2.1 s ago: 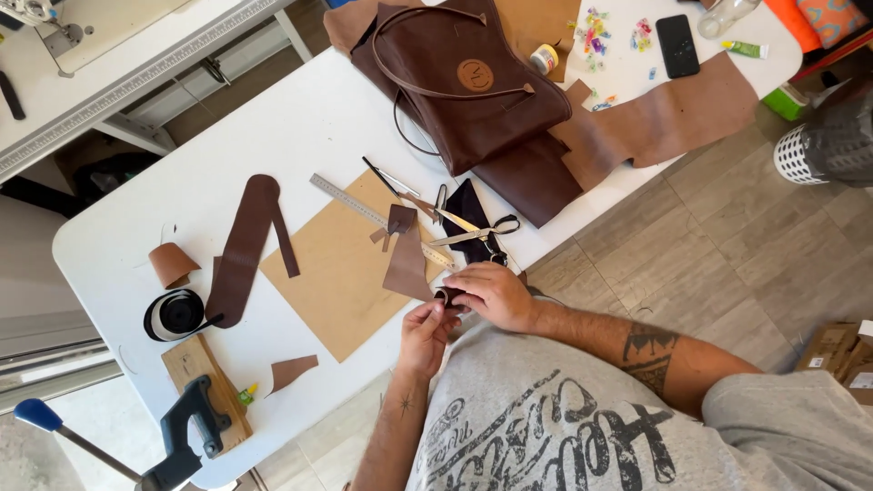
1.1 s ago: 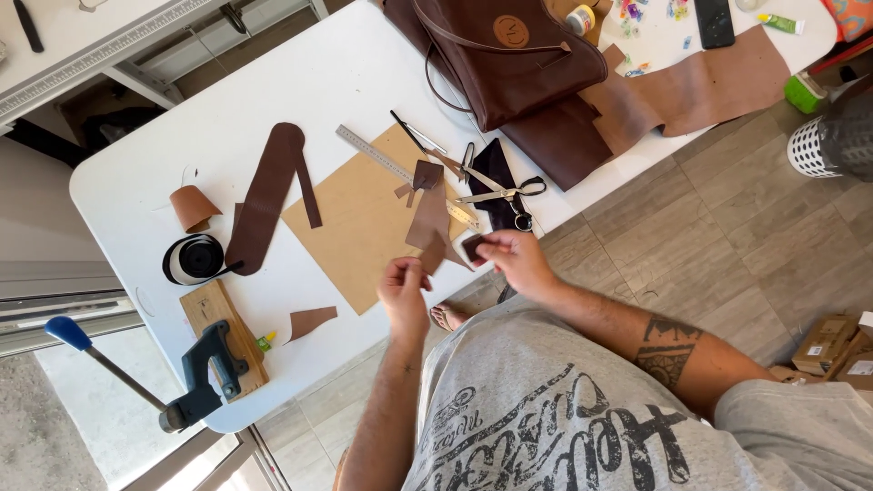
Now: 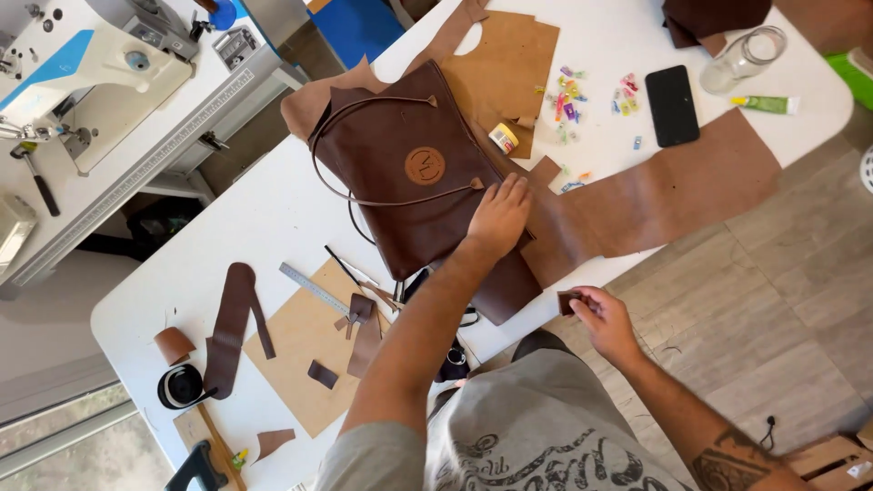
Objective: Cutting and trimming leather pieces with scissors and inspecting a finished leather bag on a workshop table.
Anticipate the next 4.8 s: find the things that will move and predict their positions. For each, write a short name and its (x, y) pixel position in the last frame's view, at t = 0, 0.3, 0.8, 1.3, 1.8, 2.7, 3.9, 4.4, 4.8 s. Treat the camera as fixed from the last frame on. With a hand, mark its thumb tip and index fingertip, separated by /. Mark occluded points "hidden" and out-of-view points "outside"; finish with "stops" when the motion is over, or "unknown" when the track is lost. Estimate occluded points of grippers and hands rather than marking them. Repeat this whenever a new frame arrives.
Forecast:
brown leather tote bag: (406, 166) (396, 160) (281, 231) (270, 373) (278, 393) (265, 332) (300, 287) (320, 286) (305, 319)
small brown leather tab: (567, 301) (590, 286) (516, 283) (326, 407) (291, 382) (302, 296) (369, 232) (394, 206) (363, 213)
left hand: (521, 216)/(531, 192) (481, 209)/(479, 213) (254, 282)/(235, 289) (275, 387)/(273, 381) (272, 408)/(273, 414) (297, 294)/(300, 291) (340, 301)/(340, 271) (207, 364)/(219, 357) (195, 411)/(206, 410)
right hand: (569, 300)/(566, 290) (595, 288)/(591, 276) (523, 281)/(514, 271) (336, 407)/(321, 402) (302, 380)/(288, 375) (310, 308)/(304, 299) (371, 240)/(369, 226) (395, 214)/(388, 198) (372, 221)/(361, 214)

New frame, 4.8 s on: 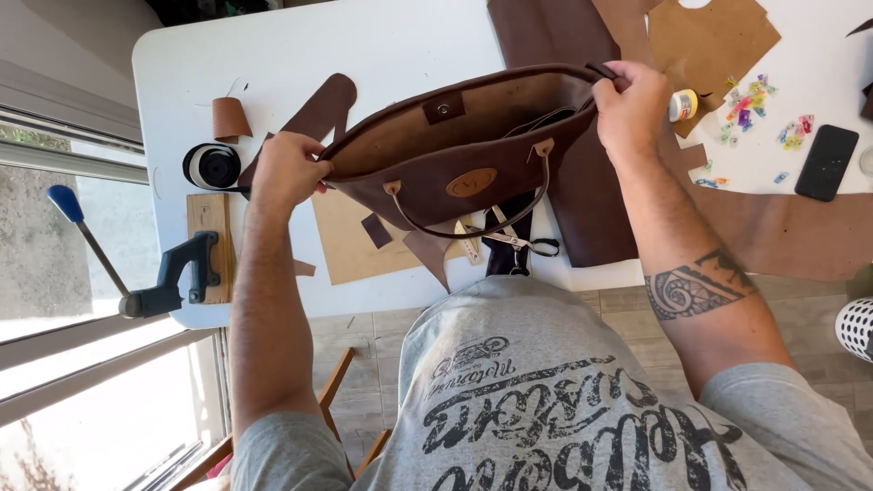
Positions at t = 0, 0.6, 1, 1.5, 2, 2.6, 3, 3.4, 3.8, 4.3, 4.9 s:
brown leather tote bag: (461, 147) (404, 149) (400, 140) (404, 141) (397, 145) (397, 146) (400, 152) stops
small brown leather tab: (602, 72) (528, 96) (511, 99) (506, 104) (506, 109) (481, 123) (476, 141) stops
left hand: (317, 170)/(328, 175) (290, 174)/(275, 153) (488, 123)/(479, 105) (512, 120)/(495, 105) (484, 125)/(479, 106) (479, 123)/(482, 120) (471, 140)/(478, 129) (469, 145)/(476, 133) (486, 142)/(488, 141) (482, 142)/(486, 141) (476, 138)/(477, 134)
right hand: (607, 85)/(595, 73) (527, 102)/(528, 89) (508, 109)/(512, 99) (505, 112)/(510, 102) (512, 109)/(508, 107) (493, 138)/(486, 125) (483, 140)/(480, 128) (483, 140)/(485, 139) (482, 142)/(483, 140) (481, 160)/(473, 130) (501, 138)/(501, 121)

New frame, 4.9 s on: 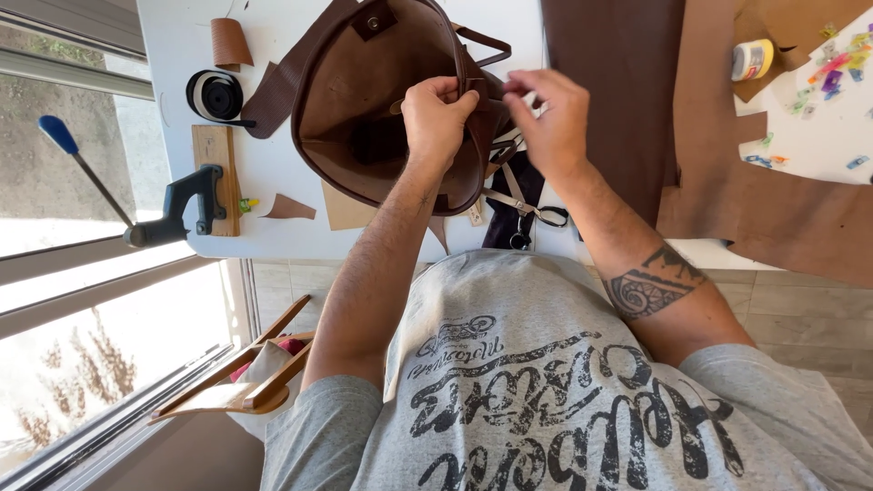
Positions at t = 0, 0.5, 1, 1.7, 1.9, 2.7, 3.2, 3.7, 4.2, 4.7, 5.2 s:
brown leather tote bag: (390, 104) (379, 101) (373, 104) (436, 84) (446, 79) (442, 88) (431, 90) (434, 84) (441, 81) (390, 110) (394, 110)
small brown leather tab: (476, 93) (480, 95) (500, 73) (552, 61) (557, 54) (545, 67) (536, 71) (536, 62) stops
small brown leather tab: (379, 181) (379, 181) (379, 181) (379, 181) (379, 181) (380, 173) (314, 198) (283, 189) (277, 148) (265, 135) (272, 139)
left hand: (474, 93)/(478, 87) (458, 80)/(485, 90) (447, 84)/(459, 73) (346, 208)/(340, 203) (369, 202)/(357, 198) (396, 181)/(377, 180) (322, 202)/(304, 187) (290, 187)/(288, 183) (290, 142)/(276, 143) (278, 147)/(275, 137) (278, 143)/(273, 138)
right hand: (504, 94)/(504, 75) (471, 112)/(480, 78) (496, 86)/(496, 71) (534, 64)/(547, 47) (542, 54)/(557, 38) (531, 68)/(552, 58) (524, 74)/(537, 61) (526, 69)/(537, 53) (522, 73)/(534, 56) stops

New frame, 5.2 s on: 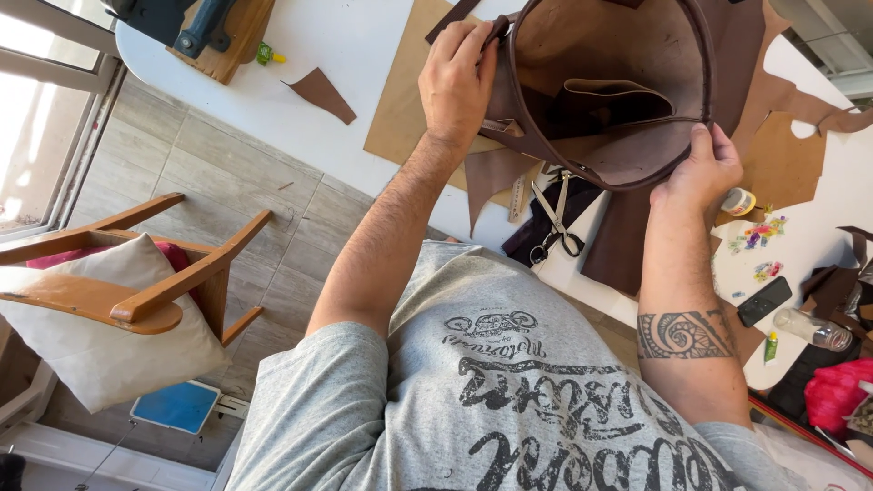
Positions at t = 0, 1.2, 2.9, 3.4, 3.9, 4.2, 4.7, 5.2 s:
brown leather tote bag: (603, 89) (593, 92) (581, 65) (584, 66) (585, 73) (581, 81) (577, 55) (574, 45)
small brown leather tab: (709, 127) (702, 123) (737, 132) (739, 135) (734, 141) (738, 143) (739, 122) (741, 99)
small brown leather tab: (495, 30) (515, 34) hidden hidden hidden hidden hidden outside
left hand: (487, 38)/(488, 27) (516, 40)/(514, 18) unknown
right hand: (701, 126)/(711, 122) (695, 121)/(709, 114) (729, 138)/(735, 133) (732, 141)/(733, 138) (727, 143)/(730, 143) (728, 146)/(736, 144) (769, 65)/(774, 74) (734, 98)/(738, 99)

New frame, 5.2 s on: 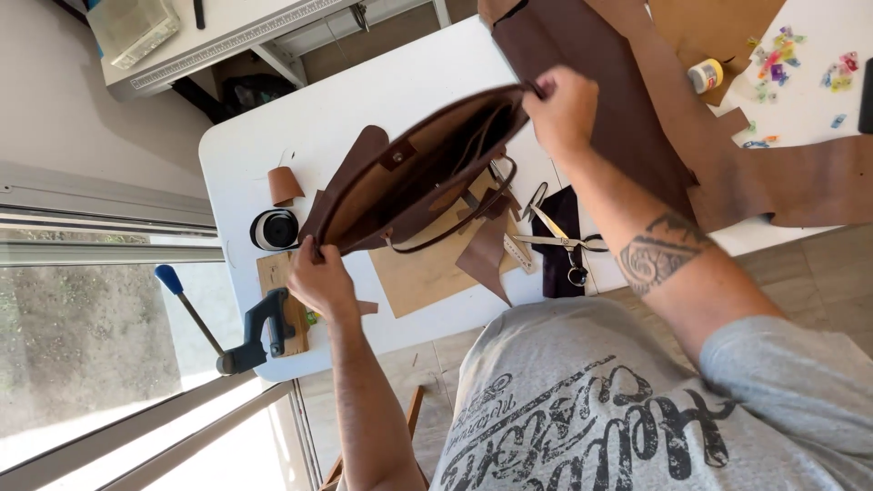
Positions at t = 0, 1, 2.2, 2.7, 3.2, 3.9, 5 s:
brown leather tote bag: (420, 170) (439, 183) (420, 157) (433, 127) (540, 7) (581, 137) (581, 137)
small brown leather tab: (535, 90) (545, 115) (564, 112) (617, 253) (645, 250) (689, 270) (584, 349)
small brown leather tab: (315, 251) (330, 257) (325, 223) (339, 127) (431, 188) (527, 252) (457, 380)
left hand: (319, 251)/(311, 236) (332, 258)/(309, 254) (328, 219)/(324, 215) (351, 127)/(351, 128) outside (533, 250)/(522, 247) (466, 385)/(464, 367)
right hand: (532, 93)/(531, 93) (531, 118)/(535, 115) (555, 111)/(560, 114) (616, 247)/(621, 244) (656, 242)/(661, 237) (690, 264)/(694, 259) (574, 354)/(580, 348)

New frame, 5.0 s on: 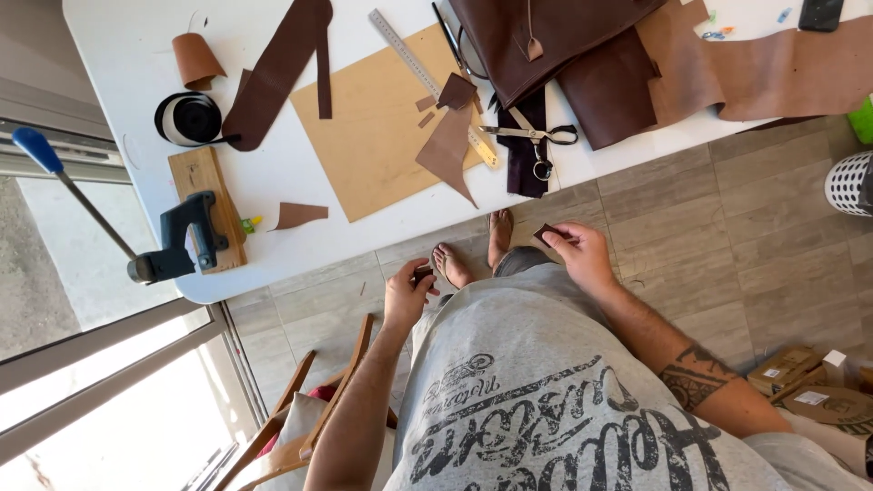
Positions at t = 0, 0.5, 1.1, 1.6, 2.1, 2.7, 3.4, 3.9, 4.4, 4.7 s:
brown leather tote bag: (546, 34) (546, 34) (546, 34) (546, 34) (546, 34) (546, 8) (541, 17) outside stops
small brown leather tab: (547, 235) (556, 202) (539, 168) (419, 136) stops
small brown leather tab: (421, 274) (448, 236) (513, 141) (407, 131) stops
large metal scissors with black handles: (536, 135) (536, 135) (536, 135) (531, 145) (553, 176) (756, 42) outside (644, 38) (625, 50) (590, 44)
left hand: (430, 279)/(427, 262) (452, 243)/(460, 236) (512, 145)/(505, 144) (413, 144)/(384, 136) (489, 75)/(483, 55) (588, 121)/(588, 121) (576, 188)/(565, 193) (508, 53)/(512, 51) (512, 40)/(516, 39) (502, 38)/(512, 37)
right hand: (541, 234)/(547, 229) (558, 195)/(561, 185) (547, 155)/(549, 145) (545, 174)/(545, 132) (570, 206)/(566, 185) (764, 100)/(738, 55) (721, 49)/(719, 11) (654, 73)/(658, 37) (643, 78)/(643, 44) (623, 63)/(608, 29)

